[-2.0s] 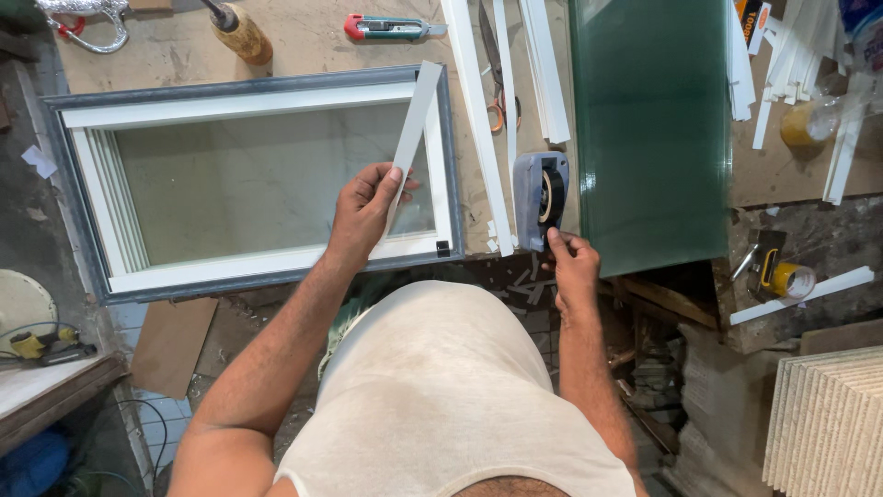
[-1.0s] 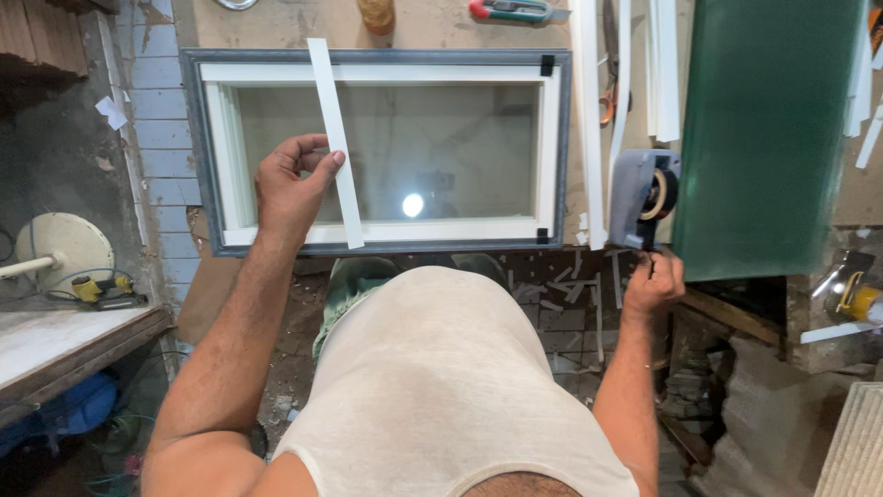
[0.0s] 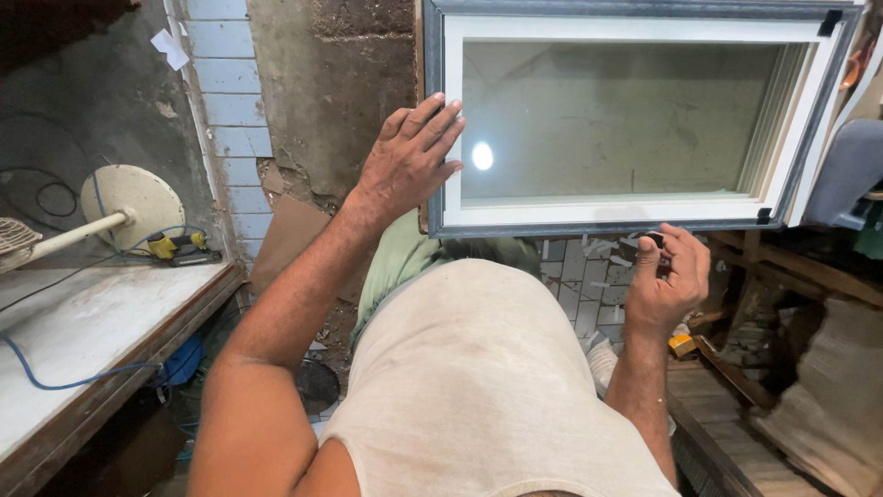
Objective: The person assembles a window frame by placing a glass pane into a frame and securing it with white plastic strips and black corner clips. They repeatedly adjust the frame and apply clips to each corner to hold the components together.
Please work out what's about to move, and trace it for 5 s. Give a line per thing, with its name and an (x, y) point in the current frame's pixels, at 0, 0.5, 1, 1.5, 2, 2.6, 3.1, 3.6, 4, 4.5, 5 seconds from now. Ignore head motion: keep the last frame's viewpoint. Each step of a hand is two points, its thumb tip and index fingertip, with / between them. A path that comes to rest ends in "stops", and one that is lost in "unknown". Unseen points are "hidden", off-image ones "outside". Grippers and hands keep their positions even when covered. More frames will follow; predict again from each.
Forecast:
piece of black tape: (653, 240) (571, 222) (472, 223) (461, 222) (458, 217) (463, 223) stops
piece of black tape: hidden hidden hidden hidden hidden hidden hidden hidden outside (873, 242) (746, 186)
left hand: (460, 168)/(460, 121) (457, 172)/(454, 125) (455, 208)/(452, 128) (454, 211)/(453, 128) (453, 210)/(452, 125) (458, 212)/(458, 121) (468, 200)/(458, 179) (460, 213)/(456, 202) (465, 207)/(464, 201) (673, 189)/(663, 178) (744, 189)/(742, 180)
right hand: (640, 237)/(653, 237) (566, 221)/(562, 218) (477, 226)/(483, 203) (461, 222)/(475, 220) (450, 220)/(473, 211) (511, 242)/(546, 231) outside outside outside/(876, 232) (851, 244)/(856, 244) (731, 229)/(761, 173)

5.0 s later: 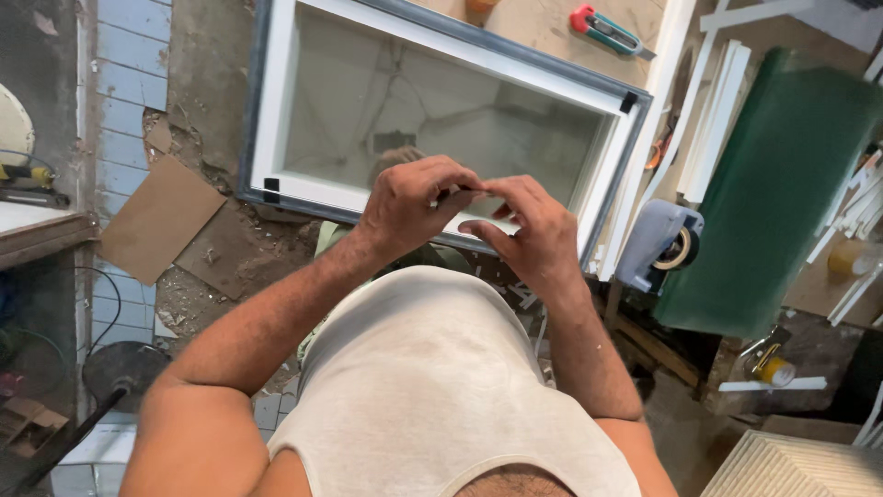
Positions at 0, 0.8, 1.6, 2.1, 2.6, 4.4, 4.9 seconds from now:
piece of black tape: (476, 191) outside outside outside outside hidden hidden
left hand: (476, 194)/(473, 184) (327, 54)/(296, 4) (342, 45)/outside (331, 37)/outside (340, 41)/outside unknown
right hand: (462, 231)/(486, 180) outside outside outside outside unknown

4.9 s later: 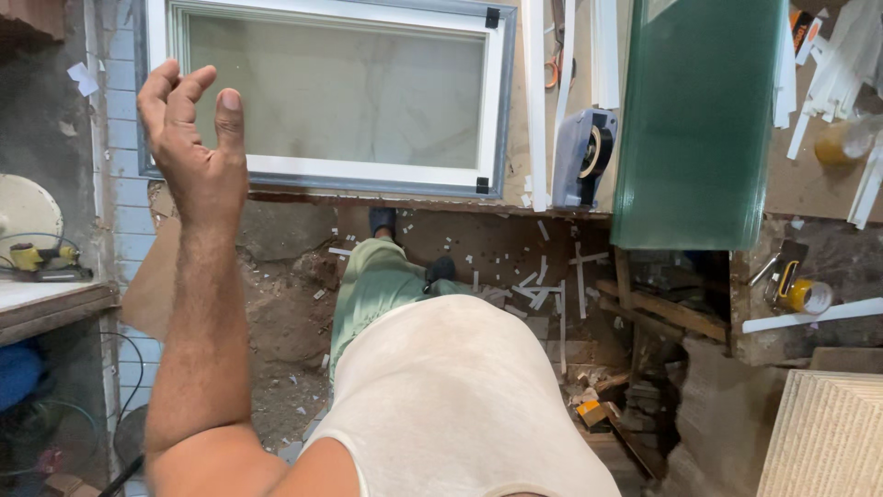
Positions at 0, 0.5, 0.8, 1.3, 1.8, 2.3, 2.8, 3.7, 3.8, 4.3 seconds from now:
gray rectangular frame: hidden (504, 166) (332, 92) (320, 88) stops
glass pane: (697, 117) (697, 117) (697, 117) (697, 117) (697, 117) (697, 117) (703, 140) (754, 208) (694, 194) (343, 107)
left hand: (234, 95)/(216, 77) (135, 76)/(128, 19) (144, 98)/(103, 65) (181, 177)/(106, 112) (156, 177)/(135, 150) (250, 241)/(204, 232) (332, 301)/(292, 295) (322, 136)/(317, 126) (286, 89)/(288, 72) (164, 94)/(152, 66)

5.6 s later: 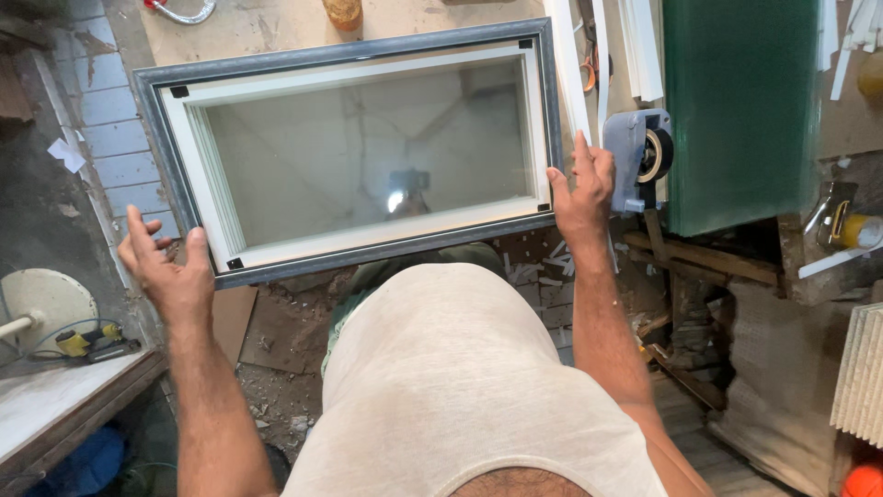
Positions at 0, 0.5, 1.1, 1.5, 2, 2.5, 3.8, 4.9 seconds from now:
long white plastic strip: hidden (577, 86) (582, 100) (344, 160) (386, 233) stops
long white plastic strip: hidden hidden hidden hidden hidden hidden (386, 173) (343, 74)
left hand: (201, 237)/(149, 210) (212, 265)/(188, 246) (198, 248)/(159, 236) (437, 288)/(437, 255) (275, 271)/(253, 244) (257, 279)/(234, 265) (303, 188)/(291, 172) (145, 81)/(149, 62)
right hand: (552, 176)/(574, 138) (580, 201)/(596, 193) (603, 212)/(618, 213) (484, 287)/(499, 275) (538, 198)/(553, 190) (558, 204)/(582, 191) (563, 124)/(560, 120) (577, 12)/(573, 24)

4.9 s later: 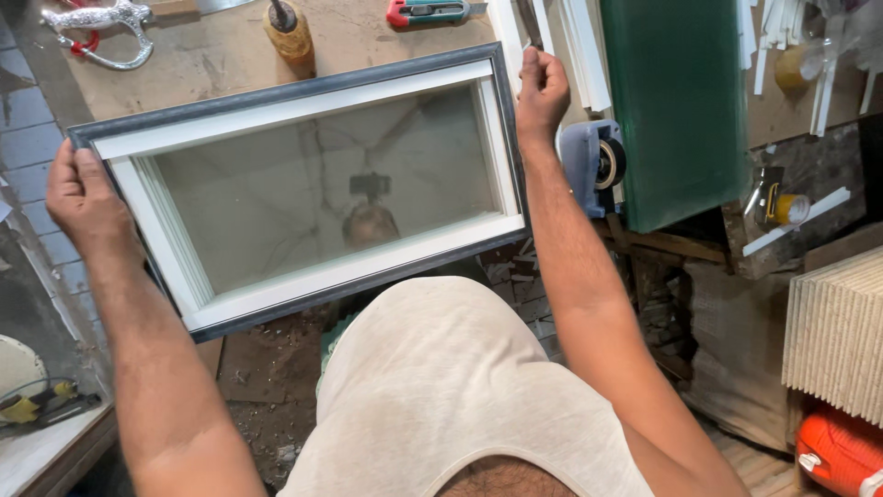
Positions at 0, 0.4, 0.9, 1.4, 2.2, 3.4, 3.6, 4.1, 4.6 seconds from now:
short white plastic strip: hidden hidden (586, 25) (607, 62) (497, 141) (499, 147) stops
piece of black tape: hidden hidden hidden hidden hidden hidden (608, 208) (572, 235) (516, 228)
left hand: (83, 142)/(85, 121) (132, 252)/(150, 239) (147, 346)/(141, 332) (286, 234)/(277, 227) (498, 182)/(496, 149) (501, 183)/(500, 150) (501, 183)/(503, 148) (497, 225)/(500, 150) (500, 229)/(503, 150)
right hand: (526, 42)/(523, 52) (627, 90)/(639, 86) (589, 59)/(608, 61) (615, 96)/(611, 103) (518, 184)/(532, 176) (629, 209)/(620, 213) (615, 211)/(608, 215) (585, 233)/(579, 234) (527, 227)/(538, 212)

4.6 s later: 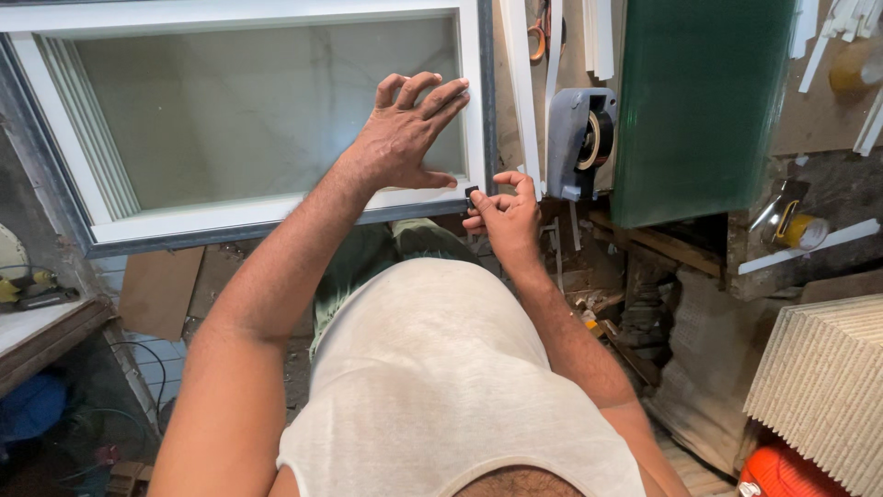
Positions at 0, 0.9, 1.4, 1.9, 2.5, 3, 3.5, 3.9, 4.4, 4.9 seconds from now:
short white plastic strip: (473, 97) (473, 89) (474, 95) (474, 98) (475, 95) (472, 64) (472, 64) (473, 77) (469, 73) (473, 80)
piece of black tape: hidden hidden hidden (594, 192) (592, 228) (524, 161) (495, 44) outside stops
left hand: (446, 192)/(460, 98) (445, 191)/(458, 99) (447, 195)/(463, 100) (448, 196)/(463, 103) (478, 162)/(469, 94) (517, 169)/(510, 160) (476, 60)/(477, 51) (465, 19)/outside (466, 24)/outside (466, 26)/outside
right hand: (475, 195)/(494, 179) (467, 210)/(501, 202) (590, 182)/(587, 186) (596, 197)/(586, 200) (574, 216)/(584, 219) (505, 179)/(523, 151) (493, 53)/(495, 56) outside outside outside

